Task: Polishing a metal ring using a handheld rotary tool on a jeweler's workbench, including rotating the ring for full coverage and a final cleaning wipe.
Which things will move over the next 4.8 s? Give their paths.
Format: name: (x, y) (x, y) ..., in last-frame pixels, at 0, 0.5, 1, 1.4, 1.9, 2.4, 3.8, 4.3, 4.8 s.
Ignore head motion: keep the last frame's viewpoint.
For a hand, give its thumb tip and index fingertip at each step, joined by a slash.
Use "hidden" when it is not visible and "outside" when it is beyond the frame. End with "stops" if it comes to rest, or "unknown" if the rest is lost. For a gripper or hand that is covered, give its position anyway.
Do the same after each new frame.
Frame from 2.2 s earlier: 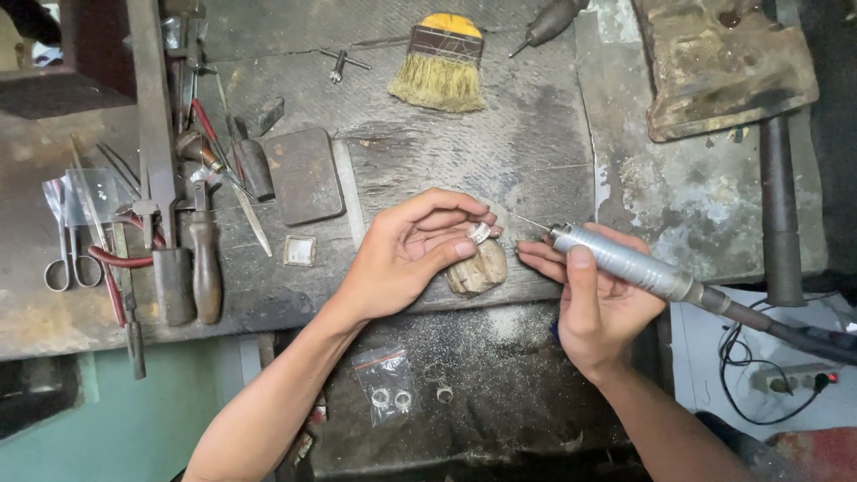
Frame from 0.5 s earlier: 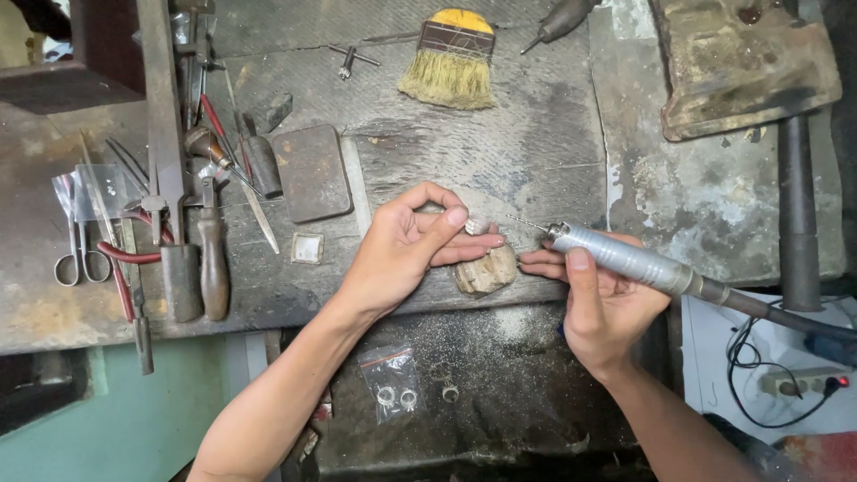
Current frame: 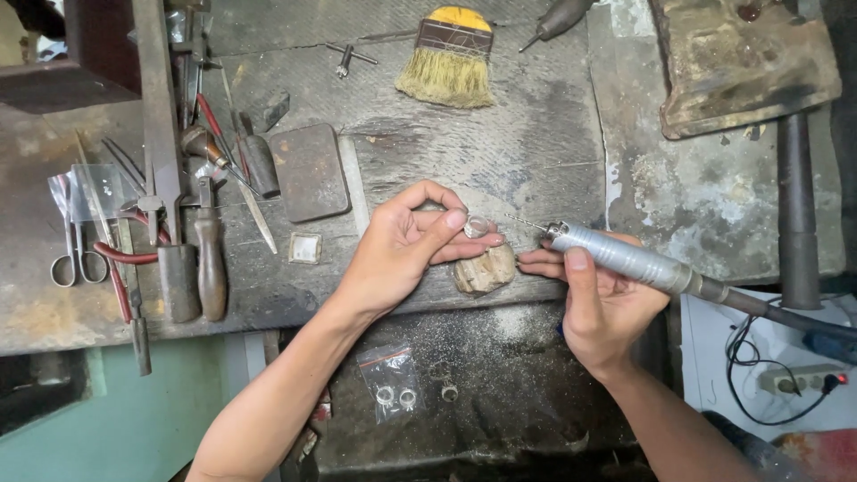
silver ring: (475, 228) (478, 226) (486, 234) stops
silver handheld rotary tool: (625, 260) (636, 256) (619, 261) (622, 267) (616, 274) (616, 272) (609, 284) stops
left hand: (462, 219)/(461, 217) (467, 227)/(464, 215) (480, 251)/(485, 218) (477, 250)/(486, 236) (478, 247)/(488, 234) (481, 247)/(484, 237) (480, 247)/(480, 241) (479, 247)/(470, 251) (478, 246)/(469, 250)
right hand: (566, 249)/(579, 237) (578, 245)/(587, 225) (581, 265)/(610, 230) (586, 269)/(614, 244) (574, 266)/(606, 246) (572, 265)/(606, 246) (565, 273)/(606, 258) (562, 271)/(595, 253) (554, 271)/(593, 250)

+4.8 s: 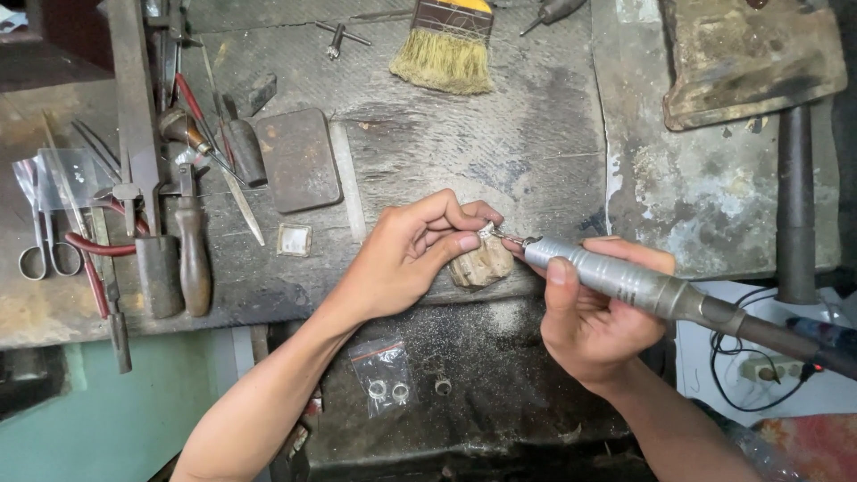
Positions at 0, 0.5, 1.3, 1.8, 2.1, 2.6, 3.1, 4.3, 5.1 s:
silver handheld rotary tool: (609, 277) (612, 277) (607, 272) (608, 270) (607, 273) (607, 266) (606, 270) (647, 277) (615, 281)
right hand: (555, 267)/(595, 244) (559, 265)/(597, 247) (538, 258)/(567, 234) (536, 256)/(562, 232) (534, 258)/(562, 234) (531, 257)/(555, 233) (529, 258)/(553, 233) (582, 259)/(608, 236) (568, 267)/(611, 255)

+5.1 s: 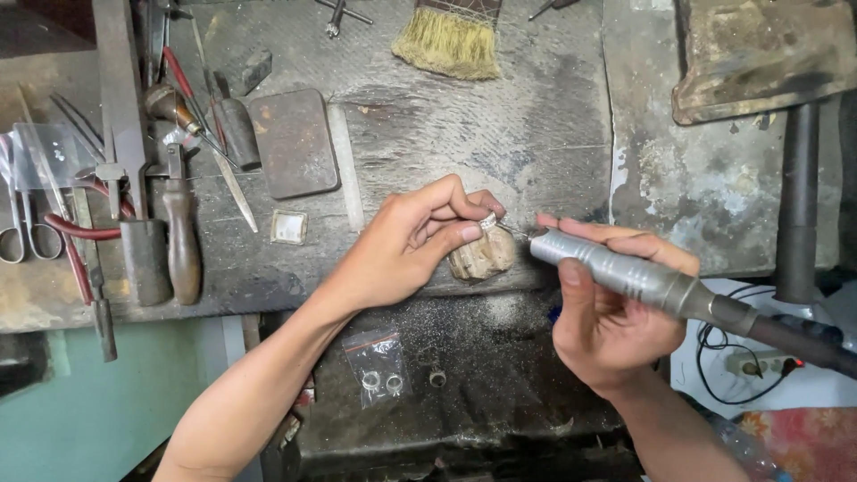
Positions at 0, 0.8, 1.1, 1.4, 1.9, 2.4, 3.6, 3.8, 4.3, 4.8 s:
silver handheld rotary tool: (619, 273) (609, 265) (613, 254) (614, 256) (616, 259) (656, 262) (614, 267) (613, 257) stops
right hand: (570, 258)/(615, 246) (535, 250)/(575, 224) (539, 247)/(576, 217) (540, 247)/(576, 221) (541, 245)/(576, 222) (607, 257)/(667, 236) (559, 253)/(600, 237) (546, 243)/(583, 220) (539, 244)/(569, 223) (539, 242)/(566, 220)

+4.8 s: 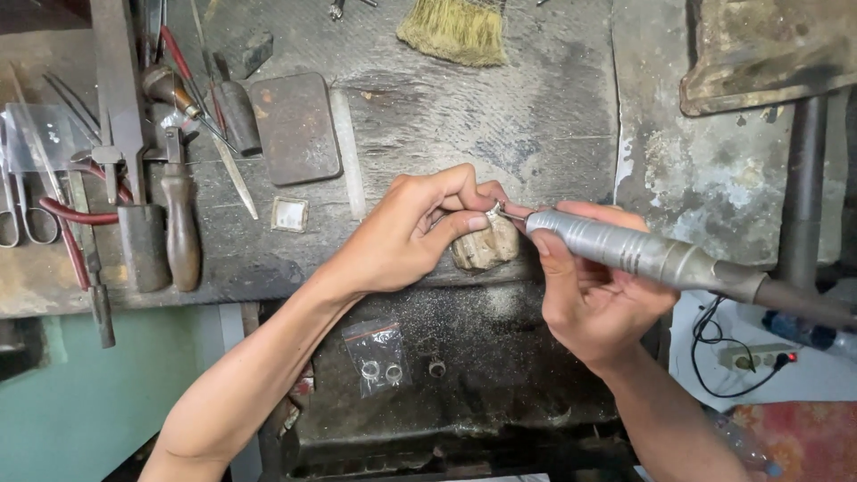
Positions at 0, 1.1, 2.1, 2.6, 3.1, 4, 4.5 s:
silver ring: (494, 212) (492, 211) (438, 199) (431, 204) stops
silver handheld rotary tool: (617, 248) (622, 262) (648, 243) (652, 256) (639, 260) (582, 288) (638, 250)
white wax candle: (347, 154) (347, 154) (347, 154) (347, 154) (347, 154) (449, 230) (374, 132)
left hand: (485, 219)/(470, 224) (478, 217)/(473, 219) (438, 214)/(439, 196) (443, 348)/(466, 332) (412, 272)/(404, 269) (449, 297)/(419, 276) (421, 211)/(420, 181)
right hand: (544, 234)/(571, 212) (554, 241)/(582, 219) (589, 233)/(617, 204) (589, 246)/(613, 216) (578, 252)/(598, 222) (528, 291)/(542, 261) (606, 252)/(624, 222)

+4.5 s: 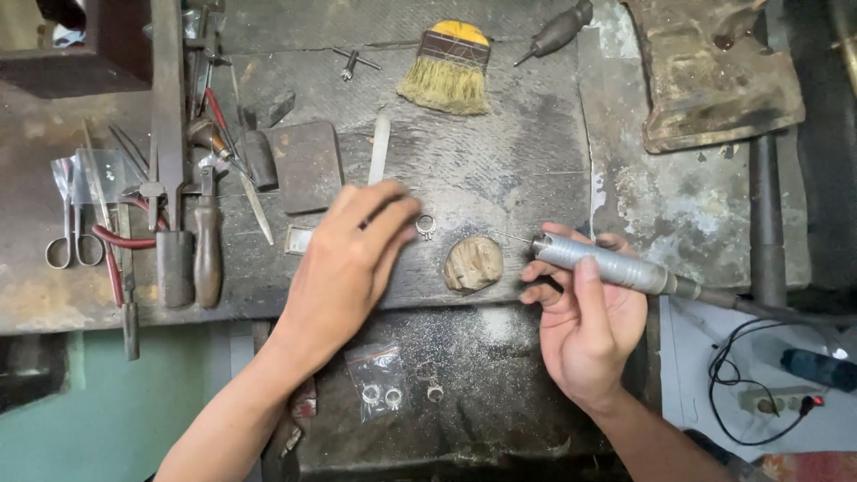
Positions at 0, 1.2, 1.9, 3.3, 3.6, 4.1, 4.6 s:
silver ring: (424, 225) (494, 233) stops
silver handheld rotary tool: (605, 264) (605, 272) (598, 284) (599, 284) (596, 281) (595, 280) (609, 284)
left hand: (416, 230)/(415, 205) (487, 241)/(478, 241) (486, 241)/(475, 242) (478, 231)/(482, 231) (481, 236)/(477, 236) stops
right hand: (578, 266)/(592, 239) (576, 269)/(625, 255) (545, 264)/(565, 246) (545, 267)/(566, 247) (539, 264)/(562, 245) (530, 261)/(558, 239) (545, 260)/(565, 244)

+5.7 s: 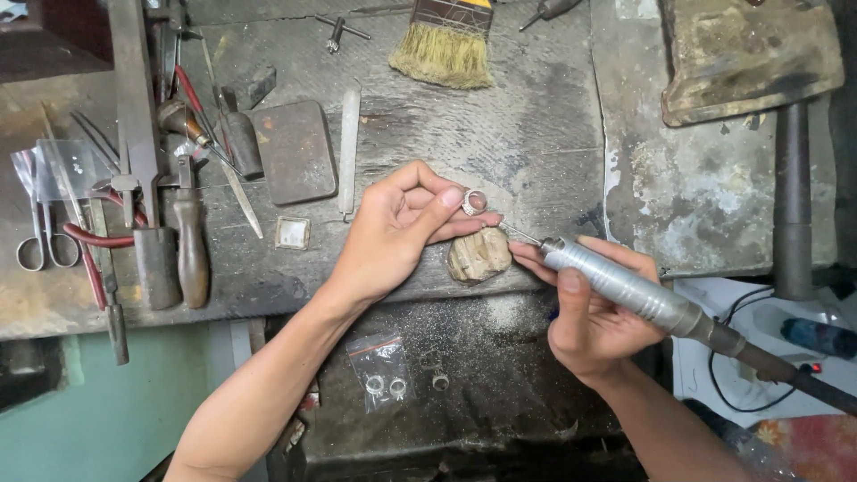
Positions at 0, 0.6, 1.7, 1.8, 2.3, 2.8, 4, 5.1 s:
silver ring: (474, 202) (476, 208) (479, 209) (480, 208) (488, 218) (485, 222) (495, 228) (496, 224)
silver handheld rotary tool: (624, 287) (630, 265) (627, 260) (630, 259) (638, 253) (637, 250) (613, 272) (610, 272)
left hand: (459, 195)/(453, 205) (462, 200)/(456, 210) (464, 205)/(458, 211) (467, 206)/(465, 204) (479, 239)/(485, 215) (480, 239)/(487, 221) (482, 234)/(472, 238) (484, 232)/(470, 236)
right hand: (568, 263)/(585, 241) (573, 248)/(587, 229) (572, 245)/(583, 225) (573, 244)/(582, 226) (584, 240)/(628, 211) (587, 240)/(628, 207) (550, 255)/(583, 239) (534, 255)/(563, 229)

